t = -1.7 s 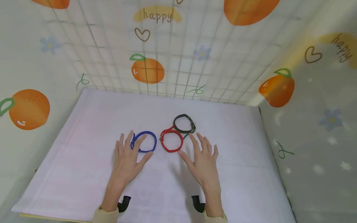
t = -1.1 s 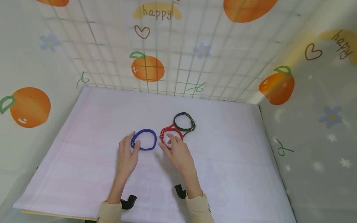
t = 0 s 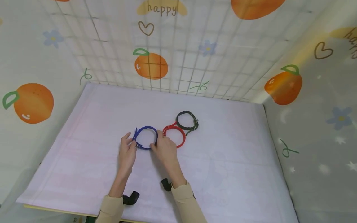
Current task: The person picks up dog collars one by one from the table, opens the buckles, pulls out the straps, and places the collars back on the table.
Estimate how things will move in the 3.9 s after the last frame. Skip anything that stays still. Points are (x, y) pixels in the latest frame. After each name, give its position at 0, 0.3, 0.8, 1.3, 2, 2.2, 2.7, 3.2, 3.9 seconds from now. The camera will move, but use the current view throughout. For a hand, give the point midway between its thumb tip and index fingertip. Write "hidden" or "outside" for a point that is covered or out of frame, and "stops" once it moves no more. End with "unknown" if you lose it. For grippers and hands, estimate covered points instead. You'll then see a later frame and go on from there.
blue dog collar: (146, 138) (147, 139) (151, 139) (153, 143) (160, 153) (165, 153) (173, 150) (174, 148) (176, 148)
left hand: (145, 136) (146, 136) (150, 136) (154, 137) (170, 147) (176, 146) (182, 141) stops
right hand: (167, 137) (168, 138) (171, 140) (172, 143) (180, 143) (177, 146) (184, 143) stops

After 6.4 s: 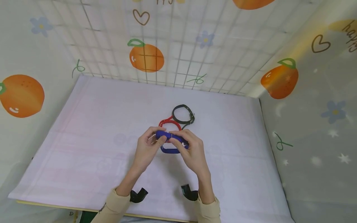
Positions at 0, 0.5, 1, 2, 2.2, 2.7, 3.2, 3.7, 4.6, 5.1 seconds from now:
blue dog collar: (172, 142) (171, 142) (172, 142) (169, 151) (169, 151) (170, 147) (171, 150) (172, 150) stops
left hand: (178, 133) (178, 132) (180, 136) (181, 144) (182, 143) (184, 143) (186, 147) (187, 148) (184, 146) (182, 142)
right hand: (182, 136) (182, 136) (186, 135) (180, 140) (182, 139) (187, 138) (184, 140) (185, 140) (197, 136) (198, 134)

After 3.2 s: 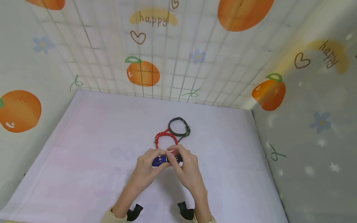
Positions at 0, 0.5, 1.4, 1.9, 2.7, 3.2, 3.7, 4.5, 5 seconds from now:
left hand: (181, 158) (182, 158) (179, 156) (176, 152) (177, 151) (178, 151) stops
right hand: (179, 151) (180, 150) (191, 146) (192, 144) (179, 150) (177, 154) (178, 154) (182, 153) (185, 149)

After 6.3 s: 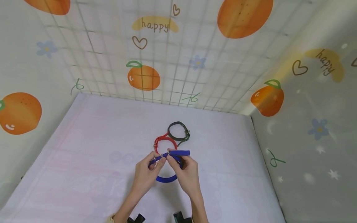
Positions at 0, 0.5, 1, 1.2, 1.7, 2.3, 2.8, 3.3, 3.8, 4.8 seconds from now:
blue dog collar: (166, 167) (168, 168) (167, 168) (167, 168) (166, 170) (165, 170) (165, 171) (166, 177) (164, 183) (163, 165)
left hand: (177, 158) (178, 156) (176, 158) (176, 158) (178, 157) (172, 161) (175, 161) (169, 159) (148, 153) (132, 154)
right hand: (180, 153) (179, 154) (181, 153) (180, 153) (179, 154) (181, 153) (184, 152) (195, 148) (205, 147) (221, 153)

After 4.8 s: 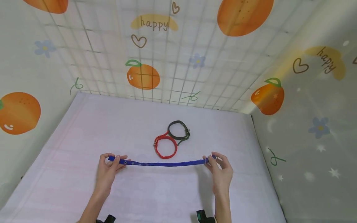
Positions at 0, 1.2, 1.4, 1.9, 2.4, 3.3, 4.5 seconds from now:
blue dog collar: (163, 164) (163, 172) stops
red dog collar: (166, 147) (166, 147) (166, 147) (166, 147) (166, 147) (167, 147) (163, 156)
left hand: (132, 153) (134, 165) (135, 164) (159, 148) (172, 143) (172, 142) (171, 150)
right hand: (221, 152) (217, 168) (218, 168) (205, 154) (193, 147) (187, 150) (181, 151)

